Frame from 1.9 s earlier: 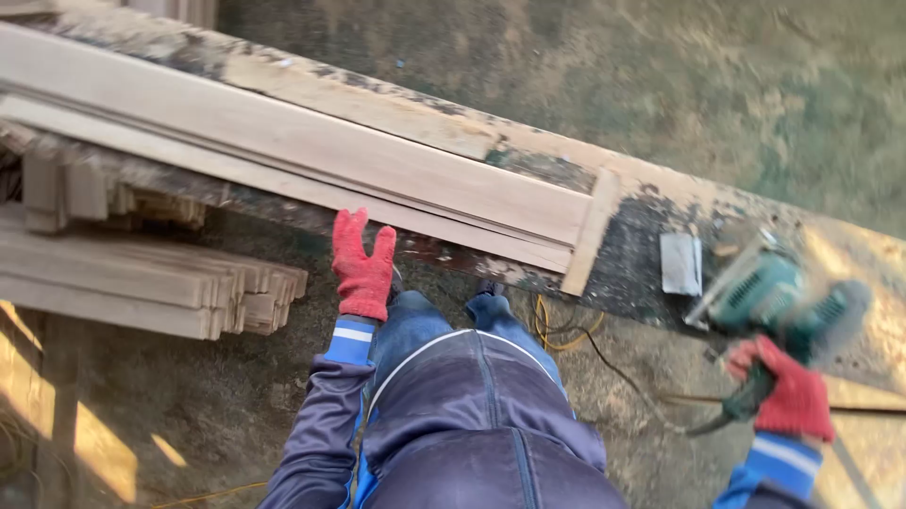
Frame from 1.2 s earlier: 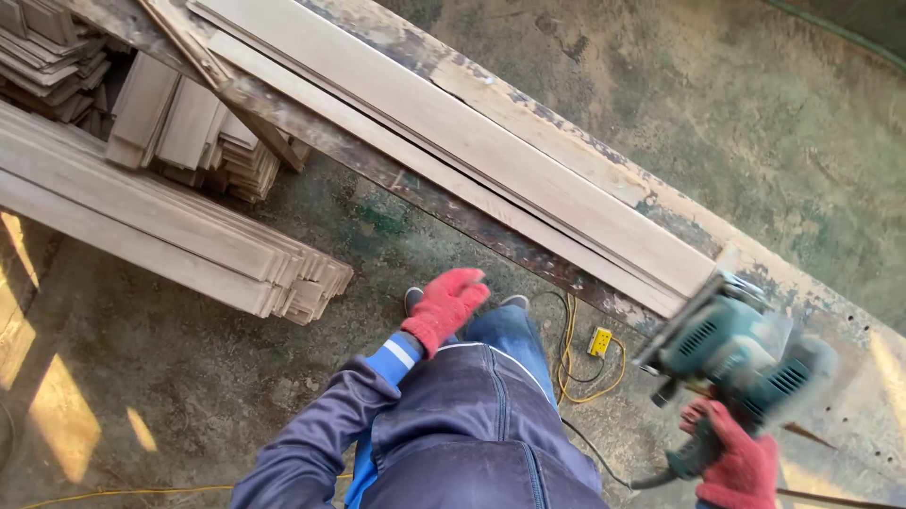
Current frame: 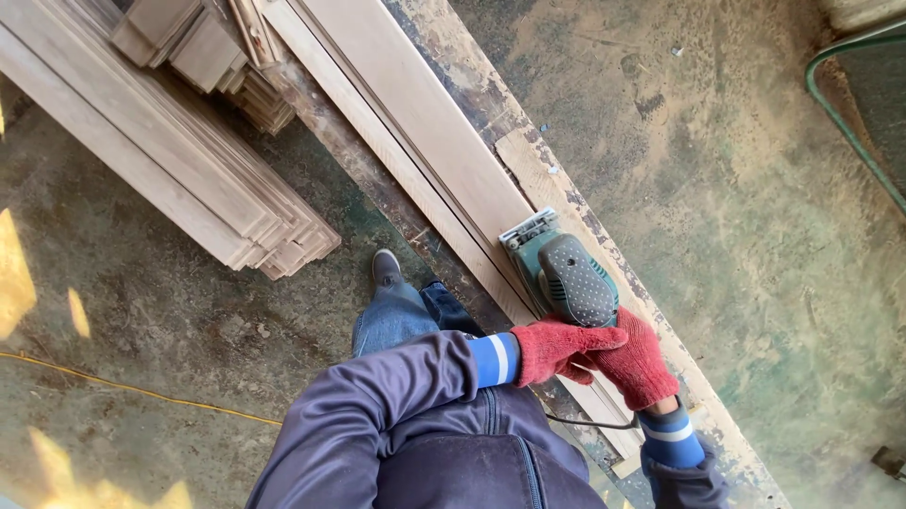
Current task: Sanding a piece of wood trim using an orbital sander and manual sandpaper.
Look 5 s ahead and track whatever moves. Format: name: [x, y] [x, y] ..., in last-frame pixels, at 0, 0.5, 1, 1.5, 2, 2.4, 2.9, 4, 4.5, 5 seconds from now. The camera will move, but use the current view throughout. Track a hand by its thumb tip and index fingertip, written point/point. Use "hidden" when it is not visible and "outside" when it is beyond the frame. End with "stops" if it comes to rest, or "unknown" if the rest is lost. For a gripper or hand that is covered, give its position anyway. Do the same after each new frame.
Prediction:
teal orbital sander: [563, 274] [564, 261] [548, 228] [554, 262] [601, 304] [635, 335] [677, 384] [496, 210] [412, 115] [410, 117]
left hand: [627, 337]/[611, 336] [627, 322]/[615, 325] [595, 287]/[592, 299] [557, 309]/[566, 316] [614, 359]/[610, 359] [659, 396]/[643, 392] [703, 464]/[681, 456] [545, 278]/[539, 291] [453, 153]/[461, 165] [453, 153]/[460, 164]
right hand: [594, 326]/[593, 328] [590, 314]/[590, 313] [565, 281]/[560, 274] [545, 312]/[549, 310] [607, 360]/[597, 350] [638, 388]/[627, 378] [677, 441]/[668, 429] [505, 267]/[516, 267] [443, 179]/[454, 184] [437, 165]/[448, 169]

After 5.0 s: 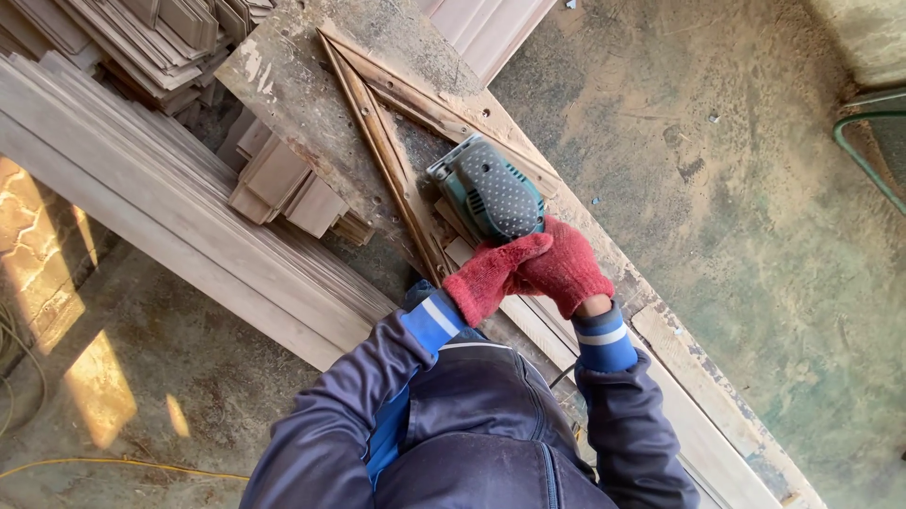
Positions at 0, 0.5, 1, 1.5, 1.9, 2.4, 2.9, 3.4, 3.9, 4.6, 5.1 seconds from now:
teal orbital sander: [491, 192] [534, 231] [618, 319] [604, 322] [532, 262] [481, 218] [536, 263] [480, 224] [560, 283] [679, 376] [620, 312]
left hand: [550, 242]/[540, 235] [588, 286]/[580, 280] [678, 397]/[654, 400] [670, 400]/[647, 401] [594, 325]/[586, 317] [541, 272]/[542, 265] [596, 325]/[590, 321] [536, 283]/[544, 274] [622, 354]/[615, 346] [730, 453]/[700, 464] [683, 380]/[667, 387]
right hand: [519, 239]/[523, 237] [555, 285]/[560, 283] [628, 379]/[633, 377] [620, 374]/[630, 367] [558, 327]/[565, 308] [518, 265]/[521, 261] [564, 342]/[573, 315] [503, 271]/[512, 268] [573, 341]/[584, 328] [676, 446]/[680, 438] [633, 374]/[634, 374]

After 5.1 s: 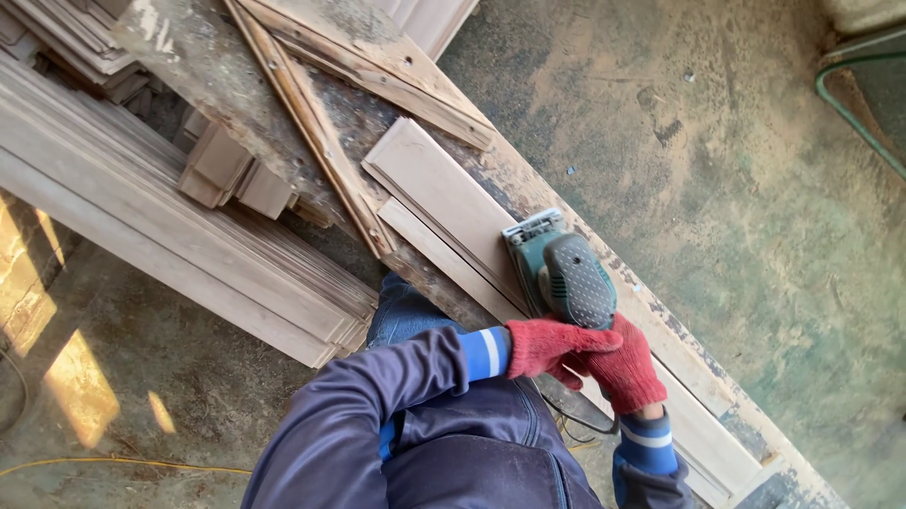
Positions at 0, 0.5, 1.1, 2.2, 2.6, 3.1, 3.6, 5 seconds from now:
teal orbital sander: [565, 274] [441, 179] [471, 196] [587, 302] [481, 229] [413, 176] [493, 227] [480, 217]
left hand: [624, 338]/[613, 348] [499, 233]/[512, 243] [528, 255]/[537, 259] [634, 378]/[623, 390] [535, 289]/[544, 296] [466, 232]/[485, 238] [545, 290]/[550, 299] [528, 283]/[535, 285]
right hand: [580, 338]/[584, 338] [474, 237]/[488, 235] [484, 255]/[502, 252] [598, 366]/[607, 359] [501, 298]/[513, 271] [445, 237]/[463, 228] [506, 292]/[519, 280] [494, 280]/[514, 276]

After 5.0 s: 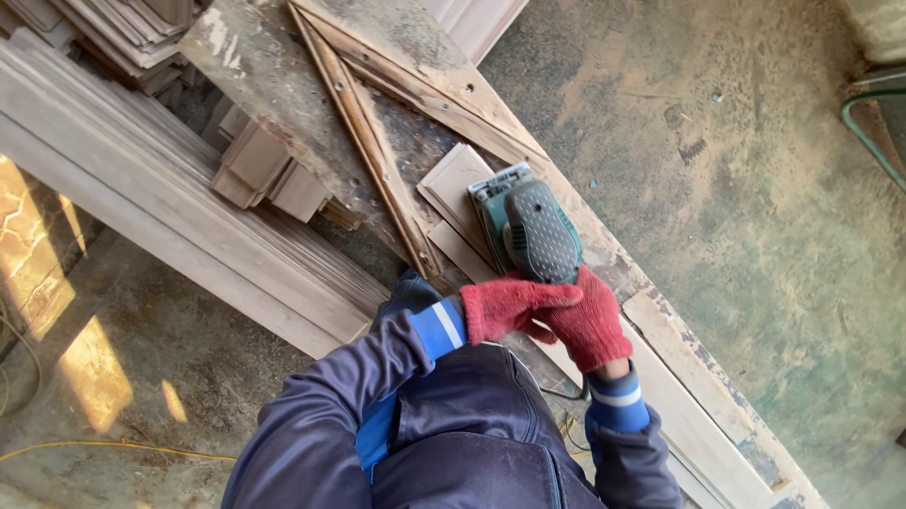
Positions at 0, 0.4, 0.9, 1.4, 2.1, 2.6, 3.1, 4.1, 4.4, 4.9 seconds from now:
teal orbital sander: [529, 228] [482, 192] [550, 253] [650, 348] [642, 367] [534, 268] [459, 186] [612, 345] [663, 407] [673, 422]
left hand: [578, 296]/[580, 298] [527, 249]/[539, 262] [595, 322]/[600, 328] [700, 432]/[684, 428] [517, 330]/[508, 333] [449, 318]/[453, 314] [437, 315]/[441, 320] [551, 234]/[566, 215] [593, 270]/[575, 250] [582, 263]/[587, 250]
right hand: [538, 290]/[556, 287] [497, 252]/[514, 247] [552, 316]/[565, 301] [644, 405]/[648, 394] [636, 430]/[649, 418] [519, 324]/[550, 313] [460, 250]/[489, 227] [590, 389]/[611, 394] [633, 444]/[641, 459] [659, 478]/[673, 474]

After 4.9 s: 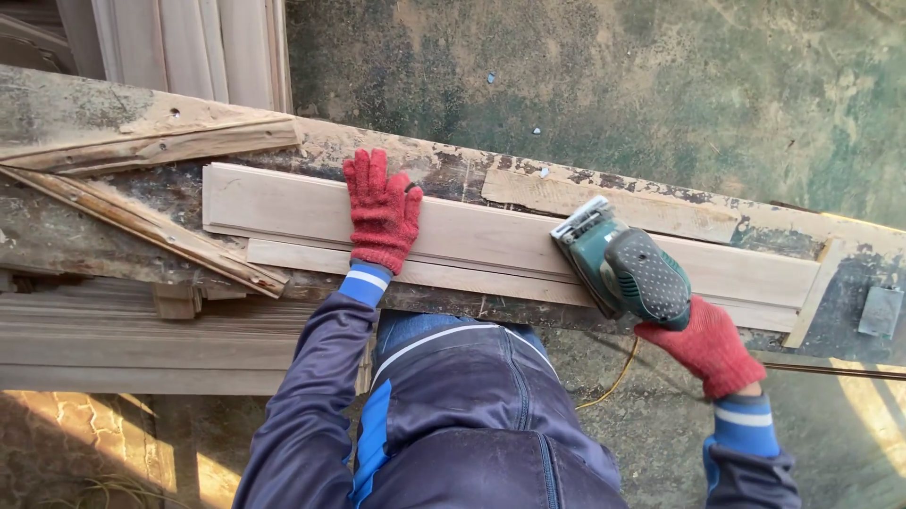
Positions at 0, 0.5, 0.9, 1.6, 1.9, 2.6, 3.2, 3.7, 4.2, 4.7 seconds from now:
teal orbital sander: [627, 269] [490, 255] [474, 257] [720, 281] [732, 278] [513, 258] [580, 273] [743, 290] [753, 281] [662, 292]
left hand: [419, 189]/[407, 175] [463, 326]/[459, 310] [546, 311]/[548, 300] [623, 342]/[622, 316] [567, 338]/[556, 315] [480, 336]/[516, 309] [653, 316]/[630, 303] [824, 343]/[783, 342] [831, 337]/[783, 330] [733, 318]/[698, 319]
right hand: [639, 335]/[662, 319] [514, 309]/[541, 285] [522, 311]/[532, 278] [730, 340]/[741, 328] [731, 334]/[745, 329] [537, 317]/[555, 281] [613, 326]/[623, 305] [772, 334]/[770, 332] [770, 326]/[770, 324] [704, 321]/[683, 314]

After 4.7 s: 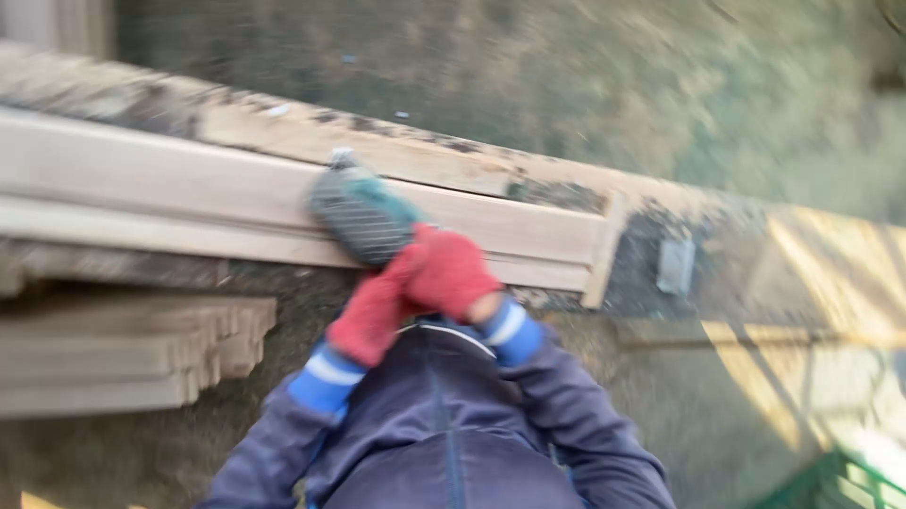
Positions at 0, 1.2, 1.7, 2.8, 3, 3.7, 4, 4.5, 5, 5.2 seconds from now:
teal orbital sander: [364, 212] [650, 245] [565, 224] [390, 201] [457, 212] [637, 239] [602, 238] [433, 203] [291, 189] [330, 192]
left hand: [431, 236]/[433, 250] [723, 304]/[683, 309] [645, 267]/[618, 280] [459, 217]/[478, 221] [537, 235]/[545, 249] [710, 289]/[671, 296] [680, 293]/[646, 297] [506, 244]/[504, 249] [321, 204]/[364, 222] [382, 212]/[396, 235]
right hand: [411, 243]/[414, 244] [628, 306]/[636, 296] [599, 273]/[606, 265] [439, 230]/[444, 223] [503, 250]/[504, 238] [662, 311]/[669, 301] [626, 292]/[635, 287] [469, 251]/[486, 246] [343, 218]/[360, 216] [371, 229]/[386, 228]

